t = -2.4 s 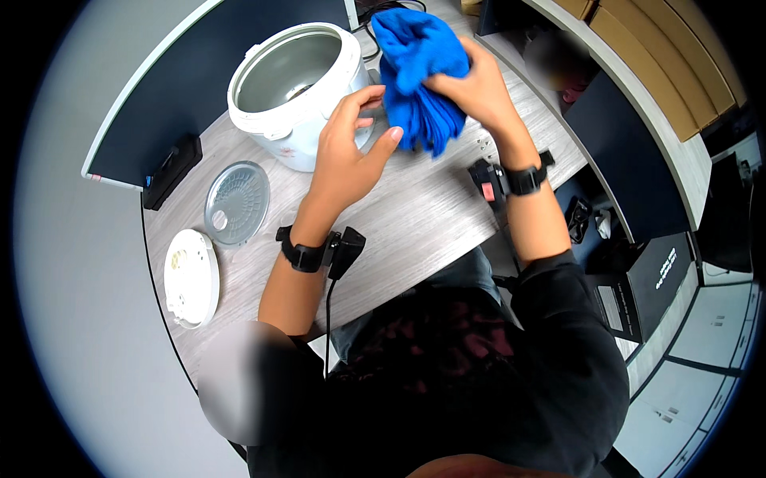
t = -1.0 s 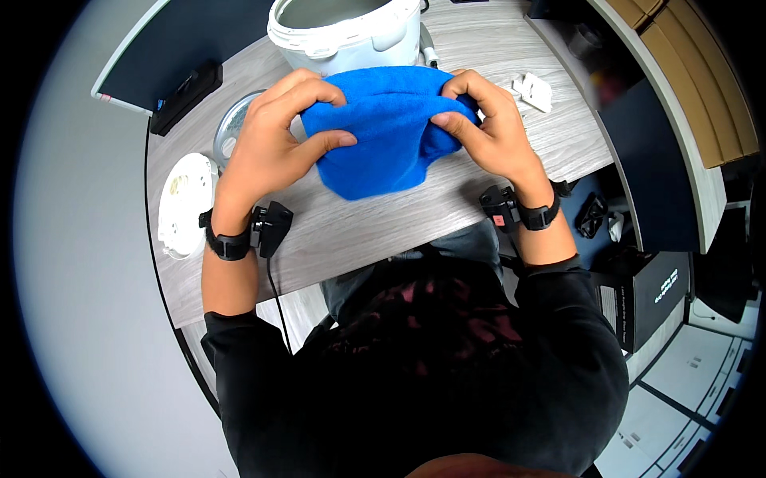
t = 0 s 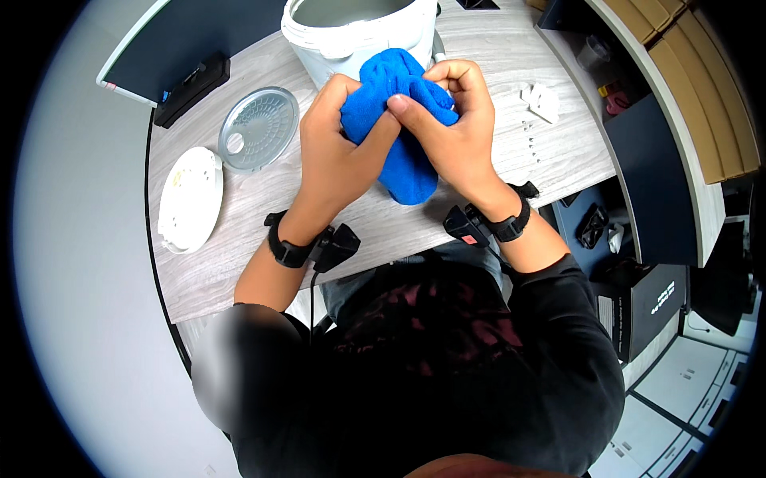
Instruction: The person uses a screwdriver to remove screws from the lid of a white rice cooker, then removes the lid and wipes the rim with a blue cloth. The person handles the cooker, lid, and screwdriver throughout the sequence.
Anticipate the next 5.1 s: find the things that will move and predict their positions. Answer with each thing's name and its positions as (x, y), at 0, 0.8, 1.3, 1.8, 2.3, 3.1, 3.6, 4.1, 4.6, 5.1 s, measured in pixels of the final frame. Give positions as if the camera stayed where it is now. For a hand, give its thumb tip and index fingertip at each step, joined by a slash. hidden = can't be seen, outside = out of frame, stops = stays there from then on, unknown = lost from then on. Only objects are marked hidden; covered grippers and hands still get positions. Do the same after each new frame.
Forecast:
blue cloth: (395, 108) (373, 47) (468, 0) (413, 26) (379, 57) (392, 61) (407, 51) (416, 43) (428, 30) (410, 46)
white rice cooker body: (357, 33) (357, 33) (359, 24) (336, 46) stops
left hand: (394, 114)/(369, 107) (399, 94)/(351, 38) (420, 55)/(395, 8) (363, 73)/(355, 42) (349, 79)/(349, 42) (352, 77)/(352, 43) (355, 77)/(352, 45) (354, 77)/(344, 46) stops
right hand: (386, 106)/(421, 76) (365, 97)/(391, 0) outside (442, 37)/outside (403, 70)/(354, 26) (412, 74)/(366, 34) (425, 64)/(385, 23) (427, 53)/(392, 16) (433, 44)/(398, 6) (417, 62)/(384, 19)

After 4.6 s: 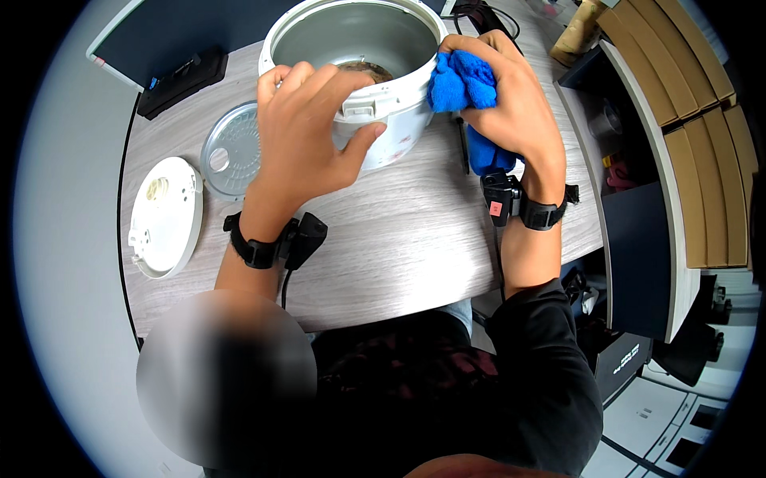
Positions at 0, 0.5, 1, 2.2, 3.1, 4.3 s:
blue cloth: (464, 86) (443, 104) (464, 86) (425, 125) (424, 127) (488, 78)
right hand: (464, 102)/(440, 50) (445, 122)/(422, 65) (459, 108)/(439, 51) (434, 134)/(402, 84) (432, 130)/(406, 96) (483, 98)/(468, 38)

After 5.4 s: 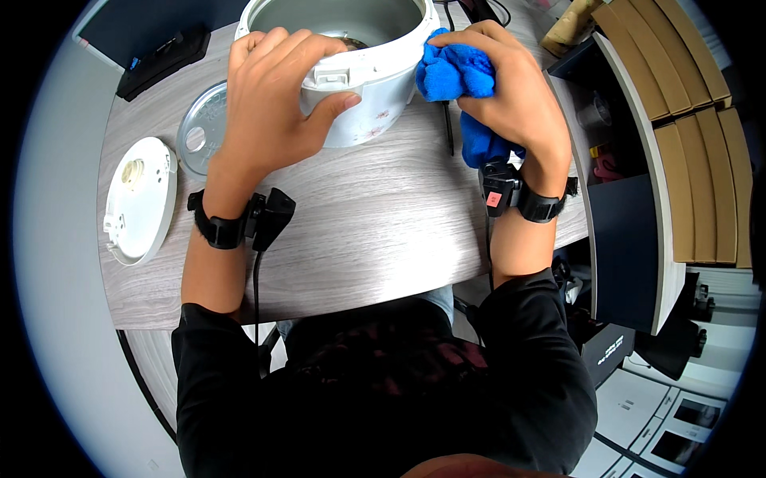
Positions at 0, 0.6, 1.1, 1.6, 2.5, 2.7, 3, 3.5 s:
blue cloth: (458, 76) (426, 97) (420, 102) (403, 105) (441, 102) (421, 107) (428, 103) (448, 88)
left hand: (358, 98)/(342, 59) (365, 95)/(357, 50) (364, 94)/(362, 50) (344, 90)/(363, 50) (358, 93)/(356, 52) (356, 90)/(359, 54) (354, 92)/(355, 52) (337, 94)/(339, 58)
right hand: (460, 90)/(434, 44) (437, 113)/(406, 61) (422, 108)/(403, 69) (414, 111)/(381, 62) (443, 104)/(409, 67) (430, 111)/(394, 74) (430, 109)/(400, 71) (443, 99)/(419, 58)

